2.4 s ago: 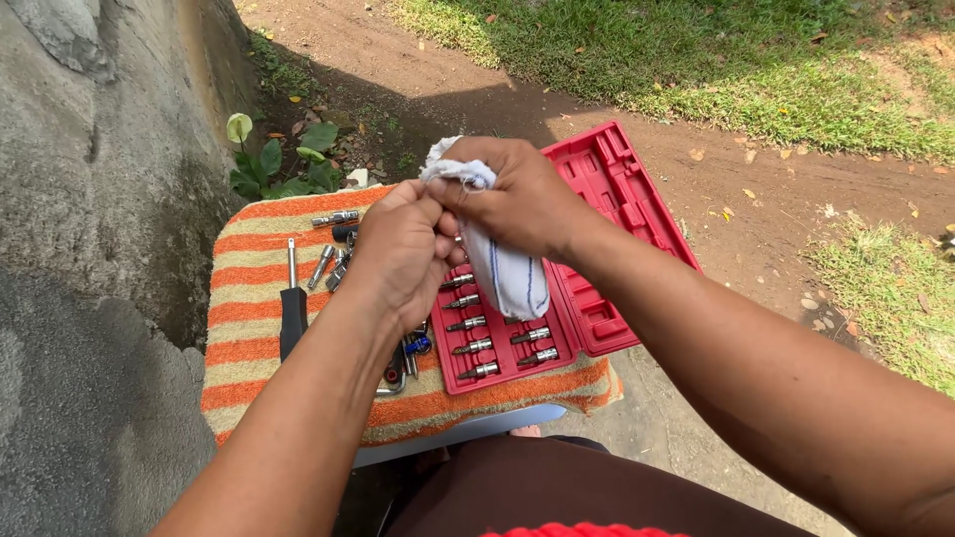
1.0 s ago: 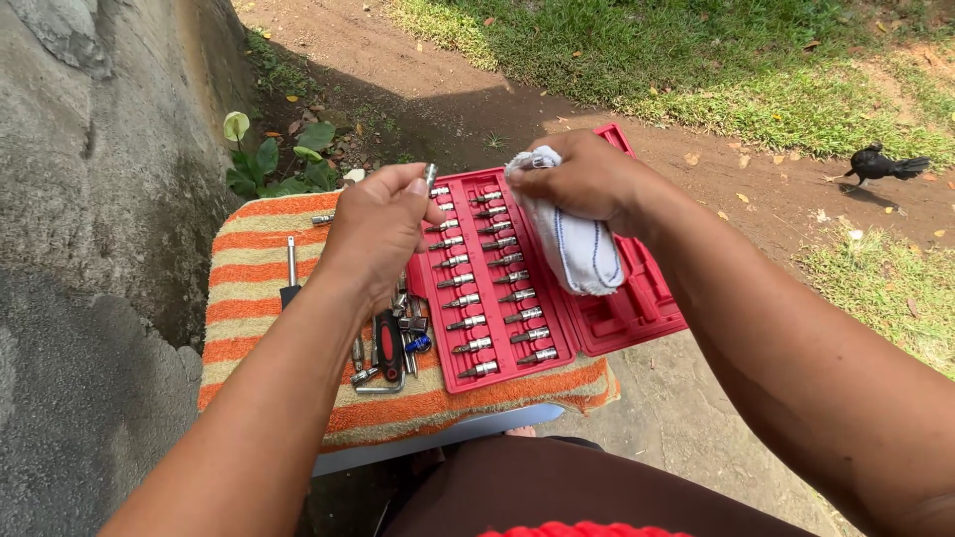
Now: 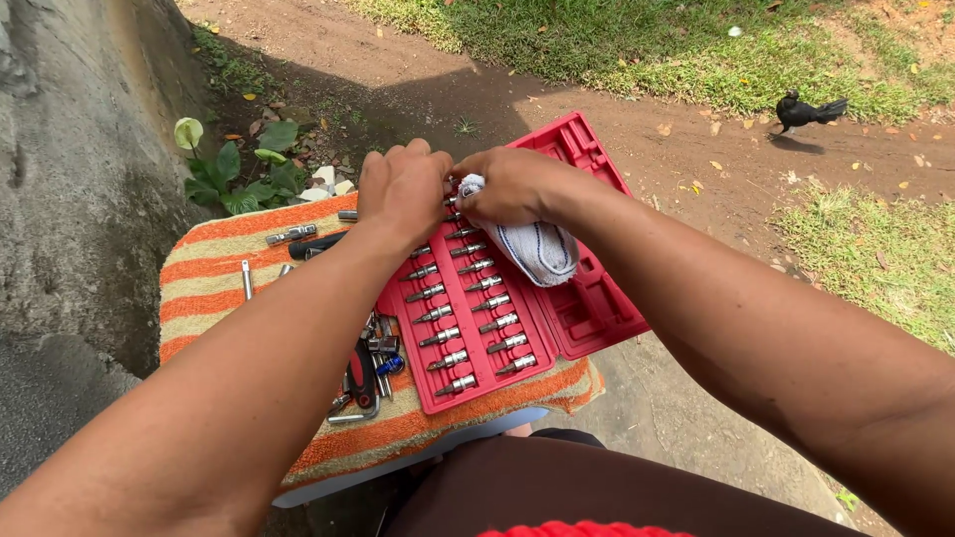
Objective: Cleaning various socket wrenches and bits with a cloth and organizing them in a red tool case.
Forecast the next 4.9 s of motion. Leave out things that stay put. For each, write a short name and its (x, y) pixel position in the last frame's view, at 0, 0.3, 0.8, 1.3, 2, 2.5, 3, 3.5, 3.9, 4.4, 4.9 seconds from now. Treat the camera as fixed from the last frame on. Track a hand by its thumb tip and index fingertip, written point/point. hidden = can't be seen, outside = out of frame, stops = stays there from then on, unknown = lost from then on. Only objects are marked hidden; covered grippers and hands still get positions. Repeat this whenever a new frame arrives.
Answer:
white cloth with blue stripes: (530, 242) (527, 245) (525, 246) (538, 244) (420, 335) (444, 330) (412, 303) (443, 293) (483, 275) (493, 285) (464, 320)
black-handled socket driver: (248, 286) (248, 286) (248, 286) (248, 286) (248, 286) (233, 391) (339, 308) (372, 247) (332, 293) (383, 306) (235, 350)
left hand: (441, 192)/(444, 183) (437, 192)/(447, 181) (442, 192)/(452, 184) (429, 204)/(435, 185) (287, 349)/(245, 342) (272, 340)/(258, 368) (336, 232)/(377, 232) (380, 231)/(416, 247) (368, 252)/(358, 264) (421, 266)/(385, 284) (278, 311)/(253, 320)
right hand: (461, 212)/(451, 178) (451, 209)/(453, 175) (462, 217)/(465, 197) (466, 212)/(479, 196) (319, 314)/(326, 313) (345, 306)/(347, 288) (333, 224)/(355, 225) (379, 220)/(397, 217) (413, 225)/(412, 230) (414, 248)/(417, 248) (362, 294)/(371, 288)

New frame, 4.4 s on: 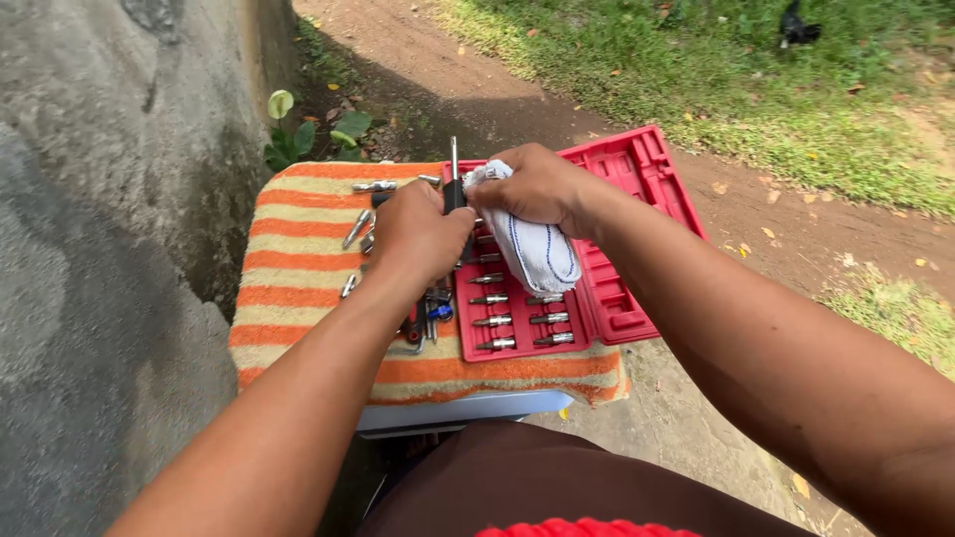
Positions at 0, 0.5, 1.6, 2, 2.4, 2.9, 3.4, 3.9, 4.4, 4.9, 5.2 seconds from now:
white cloth with blue stripes: (530, 243) (499, 262) (467, 309) (467, 306) (480, 275) (486, 267) (501, 251) (508, 252) (507, 256) stops
black-handled socket driver: (455, 194) (333, 208) (282, 265) stops
ratchet with red and black handle: (413, 324) (413, 324) (413, 324) (413, 324) (413, 324) (413, 324) (413, 324) (396, 304) (389, 333) (375, 295) (366, 270)
left hand: (472, 213)/(438, 223) (345, 225)/(322, 229) (385, 336)/(368, 288) (340, 324)/(348, 304) (372, 298)/(377, 271) (341, 275)/(345, 259) (423, 233)/(425, 196) (383, 244)/(406, 200) (417, 294)/(425, 231) (392, 287)/(415, 233) (444, 299)/(425, 238)
right hand: (471, 195)/(472, 199) (422, 217)/(428, 219) (394, 312)/(378, 297) (385, 311)/(371, 287) (399, 270)/(393, 253) (408, 253)/(407, 229) (432, 232)/(441, 221) (438, 231)/(453, 220) (440, 234)/(447, 222) (441, 239)/(442, 224) (445, 240)/(447, 224)

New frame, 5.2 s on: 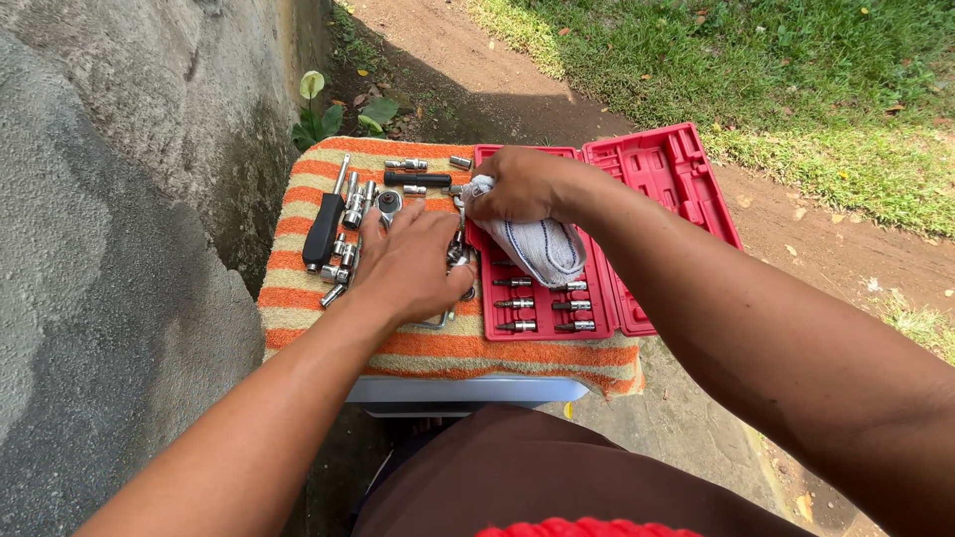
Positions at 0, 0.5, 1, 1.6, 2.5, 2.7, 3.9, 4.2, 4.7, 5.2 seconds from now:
white cloth with blue stripes: (534, 243) (536, 240) (544, 244) (546, 243) (547, 243) (542, 234) (534, 240) (522, 251) (526, 256) (513, 258)
ratchet with red and black handle: (395, 239) hidden hidden hidden (397, 297) stops
small silver wrench: (461, 218) (461, 218) (448, 209) (451, 201) (430, 278) stops
black bar-shaped tool handle: (418, 179) (418, 179) (418, 179) (418, 179) (418, 179) (435, 168) (378, 184) (367, 187) (367, 187) hidden
left hand: (467, 275)/(451, 215) (466, 267)/(450, 225) (437, 253)/(435, 203) (470, 261)/(469, 249) (430, 247)/(425, 245) (422, 216)/(437, 190) (426, 220)/(440, 187) (445, 228)/(445, 190) (423, 248)/(434, 215) (414, 237)/(435, 210)
right hand: (472, 217)/(474, 203) (473, 216)/(477, 206) (471, 224)/(464, 208) (475, 219)/(467, 208) (470, 223)/(464, 210) (473, 205)/(464, 197) (465, 203)/(463, 196) (457, 218)/(459, 208) (459, 234)/(462, 220) (440, 246)/(432, 216)

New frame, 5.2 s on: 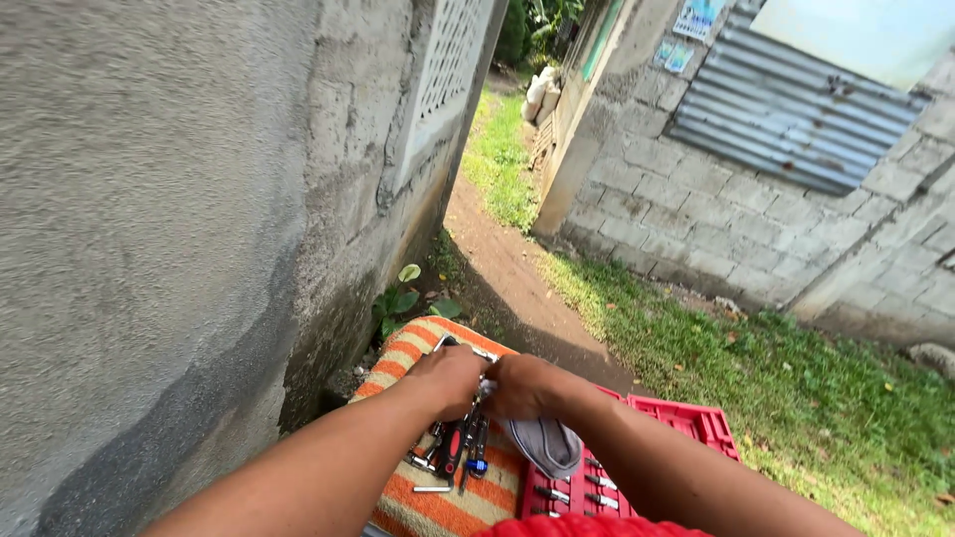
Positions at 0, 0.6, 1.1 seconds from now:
white cloth with blue stripes: (543, 440) (554, 442) (547, 416)
left hand: (463, 394)/(485, 375) (459, 409)/(475, 393) (519, 382)/(526, 357)
right hand: (483, 409)/(480, 379) (500, 409)/(498, 386) (516, 364)/(524, 355)

